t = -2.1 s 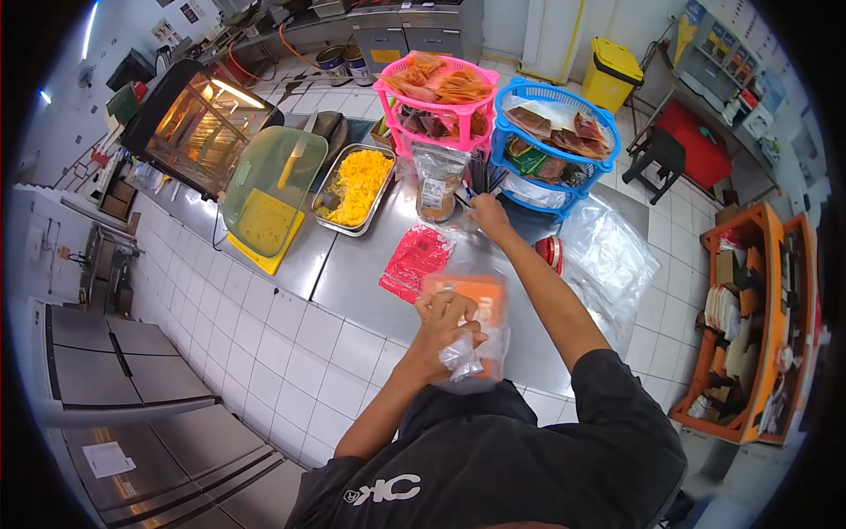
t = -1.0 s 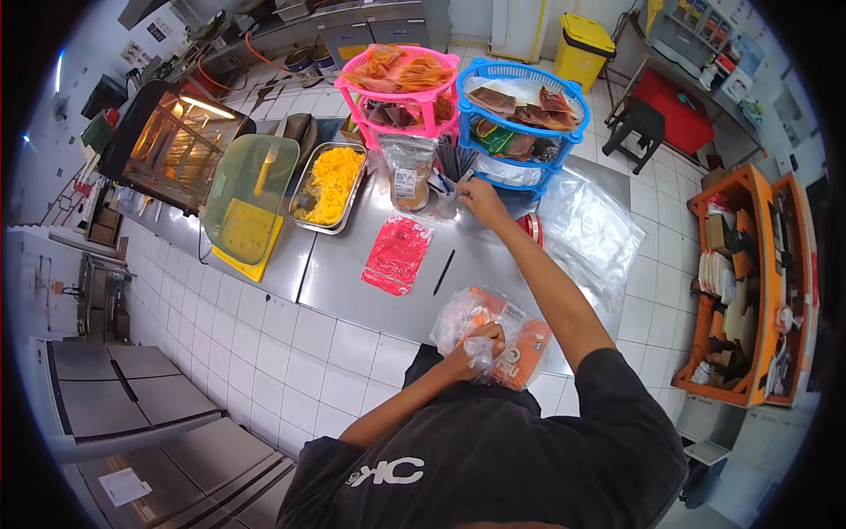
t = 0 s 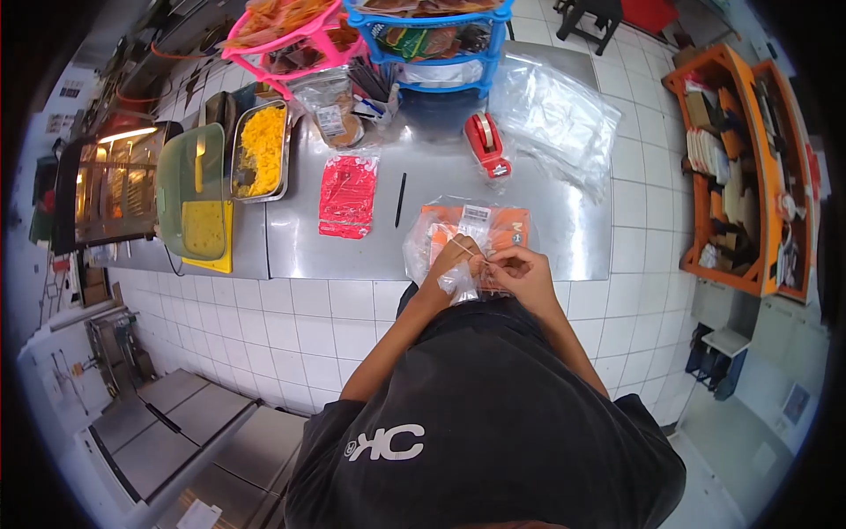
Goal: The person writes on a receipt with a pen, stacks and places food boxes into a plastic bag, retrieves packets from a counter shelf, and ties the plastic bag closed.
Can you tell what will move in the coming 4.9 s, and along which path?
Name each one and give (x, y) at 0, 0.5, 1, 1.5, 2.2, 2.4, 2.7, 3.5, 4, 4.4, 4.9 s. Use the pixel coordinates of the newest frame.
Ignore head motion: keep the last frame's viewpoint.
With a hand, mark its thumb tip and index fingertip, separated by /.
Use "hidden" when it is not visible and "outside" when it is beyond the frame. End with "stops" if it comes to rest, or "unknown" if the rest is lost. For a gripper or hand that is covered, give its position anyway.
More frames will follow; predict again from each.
left hand: (484, 260)/(476, 265) (489, 274)/(481, 250) (482, 259)/(478, 238) (482, 262)/(477, 243) (470, 245)/(460, 242) (462, 261)/(460, 250) (453, 261)/(456, 250) (462, 271)/(474, 266) (456, 270)/(468, 259) (472, 266)/(474, 258) (475, 265)/(476, 256)
right hand: (494, 265)/(494, 257) (487, 271)/(482, 254) (485, 259)/(482, 245) (488, 267)/(478, 251) (477, 257)/(476, 248) (478, 256)/(478, 252) (475, 255)/(475, 250) (479, 252)/(475, 248) (485, 256)/(475, 247) (488, 256)/(483, 249) (486, 256)/(484, 252)

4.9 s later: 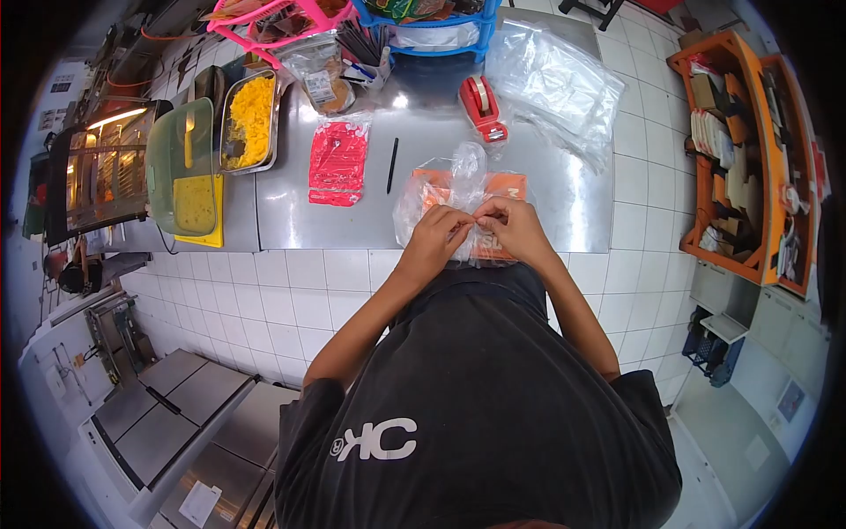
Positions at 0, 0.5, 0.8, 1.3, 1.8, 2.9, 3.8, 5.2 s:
clear plastic bag of orange food boxes: (464, 209) (464, 209) (464, 210) (464, 208) (462, 206) (452, 205) (423, 211) (454, 221)
thin white cable tie: (473, 220) (471, 220) (473, 235) (472, 239) hidden (487, 225) hidden hidden
left hand: (468, 230)/(469, 221) (469, 231)/(468, 222) (463, 236)/(465, 227) (454, 232)/(450, 226) (461, 212)/(456, 207) (492, 203)/(496, 186) (492, 188)/(500, 184) (333, 172)/(315, 167)
right hand: (480, 221)/(478, 217) (479, 222)/(478, 218) (478, 235)/(481, 225) (490, 257)/(497, 249) (466, 236)/(472, 224) (458, 241)/(476, 234) (467, 239)/(478, 242) (444, 226)/(443, 215)

